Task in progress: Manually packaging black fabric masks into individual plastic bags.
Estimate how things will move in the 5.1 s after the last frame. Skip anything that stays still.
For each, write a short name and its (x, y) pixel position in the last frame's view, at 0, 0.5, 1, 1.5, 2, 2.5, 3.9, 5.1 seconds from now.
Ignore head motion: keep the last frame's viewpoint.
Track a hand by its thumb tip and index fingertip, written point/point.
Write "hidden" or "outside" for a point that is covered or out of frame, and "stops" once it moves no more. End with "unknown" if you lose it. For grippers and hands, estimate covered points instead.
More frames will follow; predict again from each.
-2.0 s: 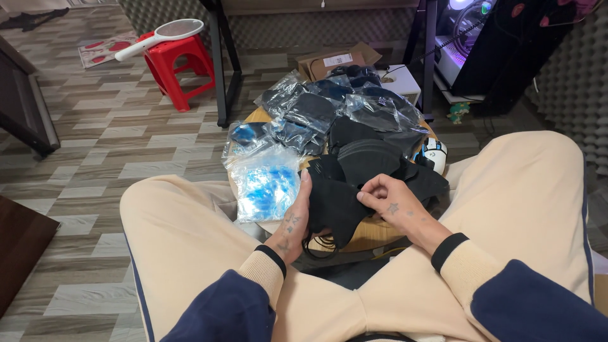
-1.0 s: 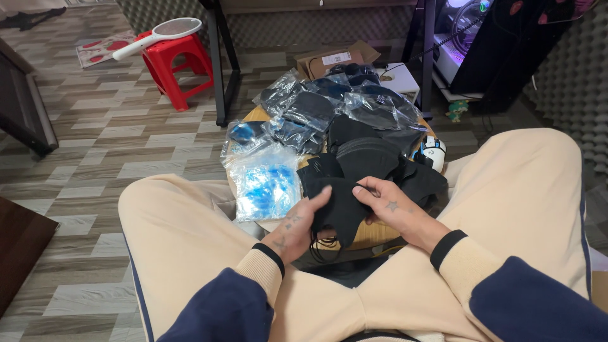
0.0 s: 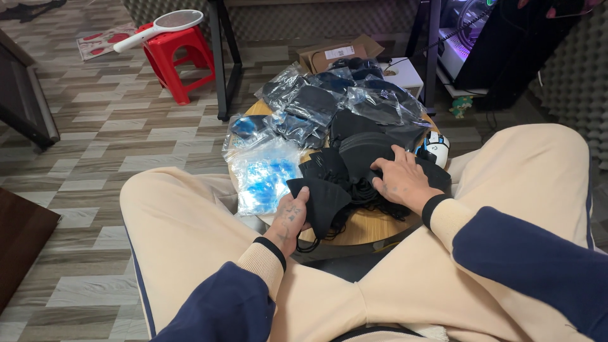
stack of black fabric masks: (321, 202) (321, 203) (315, 194) (332, 202) (338, 203) (338, 200) (322, 200) (322, 202)
black fabric mask: (369, 164) (368, 166) (369, 176) (341, 200) hidden hidden hidden hidden
black fabric mask: hidden hidden hidden hidden hidden hidden (366, 162) (337, 198)
left hand: (308, 183)/(303, 189) (309, 183)/(303, 189) (301, 175)/(296, 185) (324, 178)/(321, 187) (321, 167)/(314, 186) (305, 165)/(326, 162) (305, 180)/(300, 187) (311, 179)/(311, 186)
right hand: (376, 179)/(375, 168) (386, 160)/(388, 151) (389, 158)/(386, 154) (360, 189)/(363, 186) (358, 183)/(356, 182) (359, 182)/(350, 189) (373, 177)/(376, 164) (358, 182)/(352, 177)

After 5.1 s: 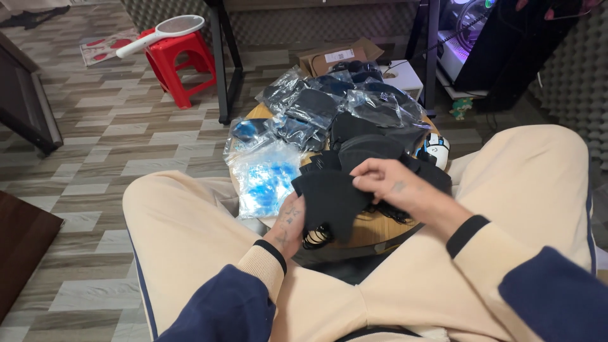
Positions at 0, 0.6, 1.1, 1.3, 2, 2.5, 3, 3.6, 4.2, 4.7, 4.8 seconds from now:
stack of black fabric masks: (323, 201) (337, 203) (336, 197) (337, 197) (323, 196) (322, 196) (317, 193) (331, 200) (340, 203) stops
black fabric mask: hidden hidden hidden hidden (366, 156) (366, 156) (368, 159) (341, 197) (342, 200) hidden hidden
left hand: (312, 179)/(312, 185) (320, 170)/(319, 184) (301, 161)/(320, 156) (303, 160)/(326, 157) (306, 181)/(301, 187) (307, 181)/(302, 184) (300, 178)/(294, 183) (321, 183)/(321, 185) (324, 170)/(316, 188) (306, 163)/(327, 159) (306, 161)/(328, 160)
right hand: (359, 181)/(353, 176) (360, 184)/(361, 178) (359, 179)/(351, 188) (357, 178)/(348, 186) (372, 169)/(373, 163) (374, 171)/(378, 164) (392, 145)/(387, 139) (363, 183)/(362, 179) (360, 185)/(362, 180) (362, 181)/(353, 191) (362, 181)/(352, 190)

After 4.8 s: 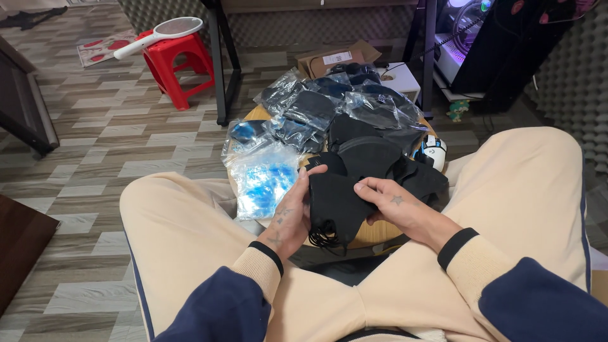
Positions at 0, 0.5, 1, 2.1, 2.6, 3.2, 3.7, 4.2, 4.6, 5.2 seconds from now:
stack of black fabric masks: (337, 205) (328, 202) (315, 199) (311, 195) (332, 204) (337, 206) (337, 206) (321, 204) stops
black fabric mask: hidden hidden (364, 161) (359, 190) (340, 201) hidden hidden hidden hidden hidden
left hand: (304, 166)/(326, 164) (307, 188)/(306, 196) (296, 188)/(291, 193) (295, 181)/(292, 188) (317, 180)/(319, 187) (308, 169)/(319, 177) (309, 167)/(326, 173) (303, 185)/(300, 194) stops
right hand: (359, 185)/(351, 195) (363, 191)/(361, 189) (372, 181)/(374, 172) (378, 173)/(375, 169) (362, 195)/(365, 191) (358, 190)/(354, 195) (355, 187)/(350, 196) (369, 181)/(370, 175) (375, 180)/(377, 168) (383, 159)/(383, 149)

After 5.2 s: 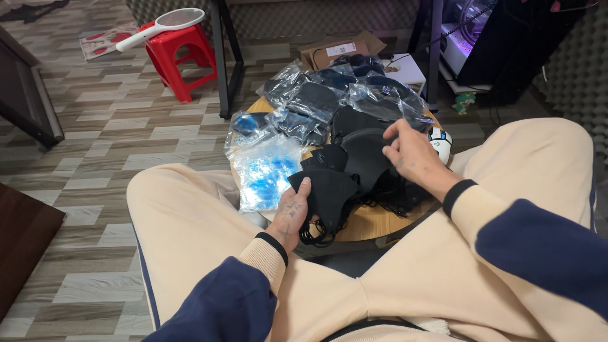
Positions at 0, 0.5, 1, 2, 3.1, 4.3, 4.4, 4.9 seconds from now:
stack of black fabric masks: (327, 195) (321, 194) (333, 196) (338, 193) (327, 190) (329, 191) (330, 191) (339, 194)
black fabric mask: (371, 154) (347, 190) (342, 193) hidden hidden hidden hidden hidden
black fabric mask: hidden hidden hidden hidden (368, 147) (338, 186) (340, 186) (342, 191)
left hand: (309, 174)/(302, 184) (309, 169)/(306, 179) (324, 173)/(324, 180) (306, 154)/(327, 152) (307, 176)/(304, 181) (319, 169)/(315, 174) (321, 171)/(320, 175) (320, 165)/(322, 178)
right hand: (386, 151)/(386, 141) (371, 173)/(364, 166) (364, 179)/(366, 177) (359, 173)/(354, 181) (376, 166)/(377, 158) (363, 174)/(363, 168) stops

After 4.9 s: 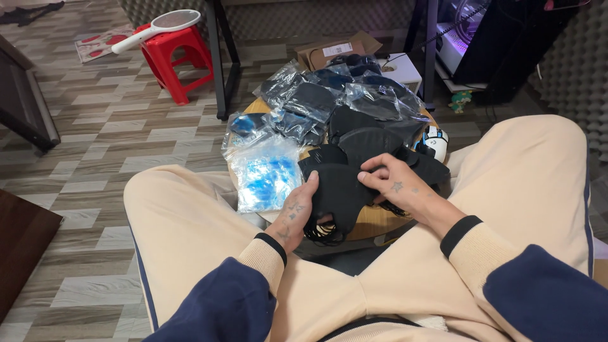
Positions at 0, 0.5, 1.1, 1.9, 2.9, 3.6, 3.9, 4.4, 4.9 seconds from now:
stack of black fabric masks: (337, 196) (337, 193) (330, 191) (326, 191) (314, 186) (332, 196) stops
black fabric mask: hidden hidden (368, 148) (368, 148) (366, 172) (339, 190) (340, 194) hidden hidden
left hand: (318, 166)/(320, 180) (304, 156)/(324, 152) (312, 177)/(310, 185) (309, 176)/(303, 181) (300, 168)/(294, 175) (307, 154)/(314, 176) (319, 169)/(321, 182) (301, 158)/(325, 155) (319, 176)/(316, 185)
right hand: (360, 177)/(364, 170) (358, 172)/(353, 183) (363, 173)/(363, 171) (378, 167)/(382, 157) (388, 152)/(387, 150) (367, 181)/(367, 181) (360, 178)/(361, 185) (357, 173)/(354, 192) (358, 174)/(357, 176)

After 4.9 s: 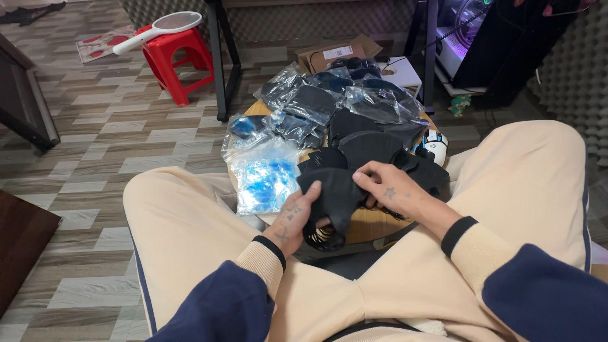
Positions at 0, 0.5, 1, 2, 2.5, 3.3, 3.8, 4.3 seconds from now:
black fabric mask: (369, 150) (369, 150) (366, 153) (337, 195) (340, 199) hidden hidden hidden
left hand: (318, 178)/(315, 187) (306, 177)/(297, 184) (307, 177)/(298, 182) (323, 178)/(318, 183) (318, 173)/(321, 185) (308, 161)/(325, 166) (307, 177)/(302, 185) (314, 176)/(306, 182)
right hand: (357, 177)/(357, 178) (376, 169)/(377, 162) (384, 150)/(389, 142) (360, 185)/(363, 182) (358, 182)/(361, 176) (355, 175)/(352, 186) (371, 168)/(373, 162) (378, 168)/(379, 161)

